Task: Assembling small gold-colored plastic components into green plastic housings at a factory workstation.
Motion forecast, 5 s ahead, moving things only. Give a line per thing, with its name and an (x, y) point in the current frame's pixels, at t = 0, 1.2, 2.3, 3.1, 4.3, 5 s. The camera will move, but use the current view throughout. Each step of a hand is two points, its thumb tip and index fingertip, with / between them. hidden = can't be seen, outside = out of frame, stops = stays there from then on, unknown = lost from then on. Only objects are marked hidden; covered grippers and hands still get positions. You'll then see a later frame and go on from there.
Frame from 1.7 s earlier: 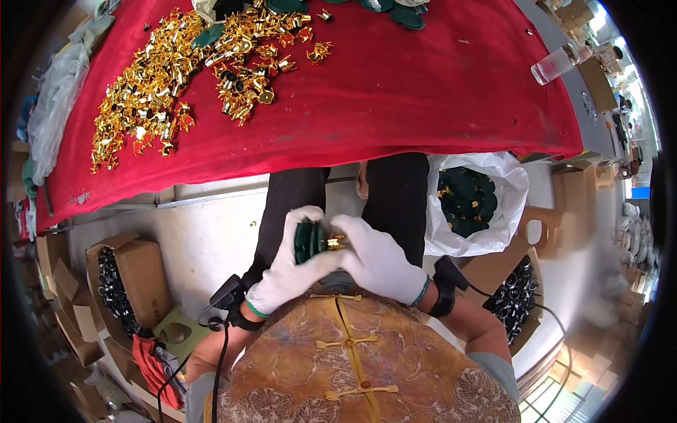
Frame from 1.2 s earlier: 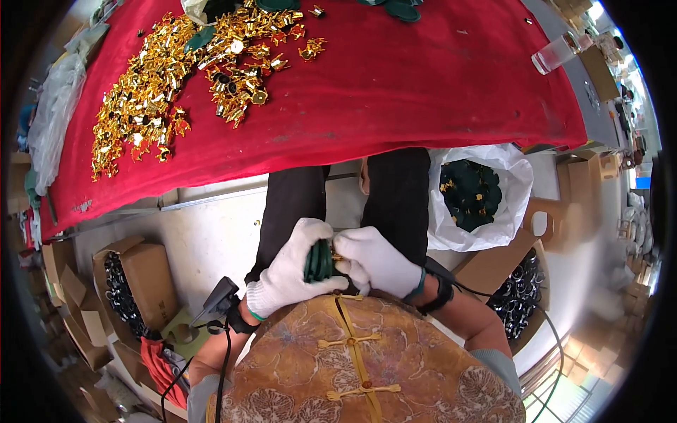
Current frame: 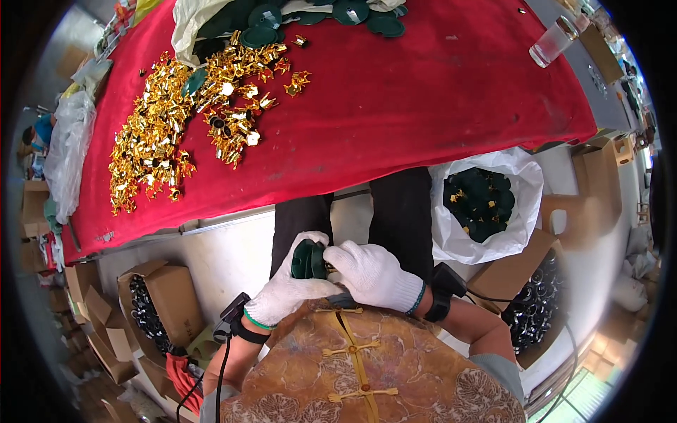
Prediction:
stack of green plastic discs: (309, 260) (321, 270) (311, 260) (310, 261) (322, 274) (317, 271)
left hand: (332, 291)/(327, 243) (339, 284)/(334, 246) (324, 260)/(327, 242) (331, 279)/(329, 241) (342, 286)/(339, 252) (342, 288)/(330, 251)
right hand: (334, 280)/(326, 257) (331, 258)/(333, 266) (329, 276)/(332, 259) (330, 274)/(332, 255) (336, 259)/(336, 262) (336, 265)/(340, 273)

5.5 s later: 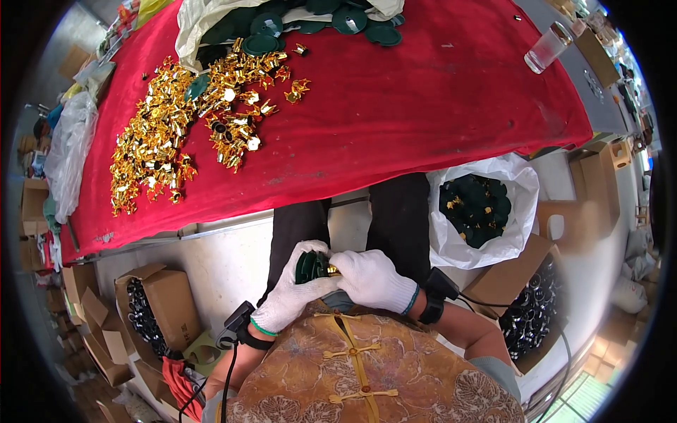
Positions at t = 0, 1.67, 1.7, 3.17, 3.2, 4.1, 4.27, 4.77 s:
stack of green plastic discs: (311, 266) (301, 264) (296, 269) (302, 259) (303, 260) (295, 251) (299, 253) (318, 276)
gold pronged plastic piece: (332, 270) hidden hidden (326, 263) (327, 263) (317, 250) (327, 252) (337, 270)
left hand: (335, 284)/(327, 251) (334, 275)/(324, 244) (334, 274)/(324, 243) (320, 272)/(314, 246) (320, 272)/(314, 246) (318, 280)/(308, 226) (322, 285)/(311, 220) (337, 290)/(330, 253)
right hand: (334, 280)/(332, 262) (312, 286)/(310, 265) (302, 303)/(295, 275) (250, 397)/(223, 338) (256, 398)/(229, 341) (314, 328)/(307, 297) (337, 262)/(321, 235) (335, 261)/(341, 277)

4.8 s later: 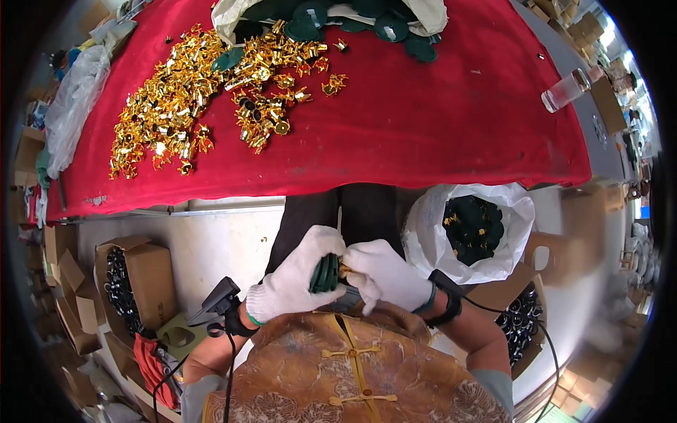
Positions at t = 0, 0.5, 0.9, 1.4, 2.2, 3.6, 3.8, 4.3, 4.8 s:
stack of green plastic discs: (326, 273) (312, 274) (327, 281) (330, 287) (326, 281) (329, 288) (315, 270) (327, 286) (323, 279)
gold pronged plastic piece: (345, 269) (336, 282) (343, 277) (345, 276) (341, 273) hidden (335, 275) (341, 276) hidden
left hand: (341, 288)/(344, 251) (334, 305)/(332, 257) (339, 294)/(338, 258) (336, 286)/(343, 265) (335, 288)/(340, 259) (334, 286)/(343, 264) (339, 297)/(332, 251) (334, 286)/(341, 264) (338, 290)/(338, 257)
right hand: (344, 259)/(347, 276) (336, 294)/(334, 270) (340, 266)/(343, 280) (338, 278)/(341, 286) (333, 276)/(336, 276) (335, 268)/(335, 278) (336, 286)/(335, 262) (338, 266)/(336, 281) (333, 274)/(336, 265)

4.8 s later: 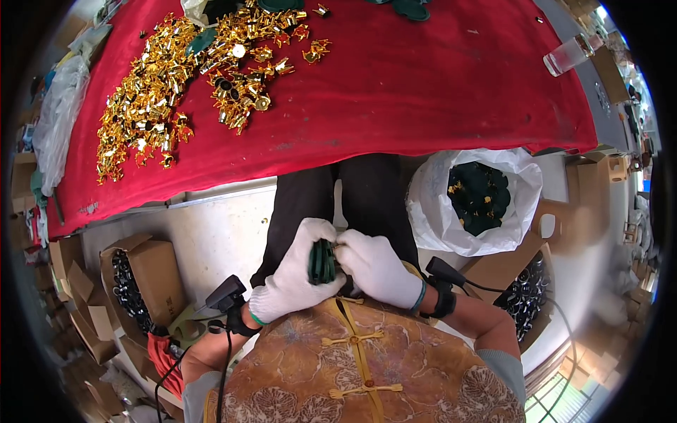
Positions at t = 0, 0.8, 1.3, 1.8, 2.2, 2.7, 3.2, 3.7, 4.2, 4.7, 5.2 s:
stack of green plastic discs: (322, 262) (328, 271) (314, 257) (324, 262) (318, 252) (334, 268) (348, 247) (316, 236) (289, 241) (281, 226) (286, 240)
gold pronged plastic piece: (261, 103) (261, 103) (261, 103) (261, 103) (261, 103) (261, 103) (261, 103) (261, 103) (268, 105) (294, 204) (307, 233)
left hand: (339, 272)/(336, 238) (336, 271)/(341, 249) (341, 287)/(331, 238) (336, 263)/(340, 236) (341, 286)/(338, 236) (342, 271)/(350, 246) (359, 263)/(365, 225) (340, 253)/(331, 227) (312, 255)/(302, 224) (317, 251)/(294, 208) (329, 275)/(300, 208)
right hand: (333, 256)/(335, 245) (338, 249)/(341, 268) (334, 269)/(332, 249) (334, 237)/(332, 252) (337, 270)/(337, 247) (345, 257)/(344, 264) (362, 247)/(358, 252) (424, 153)/(428, 120) (279, 113)/(275, 94) (309, 211)/(303, 188) (318, 242)/(310, 223)

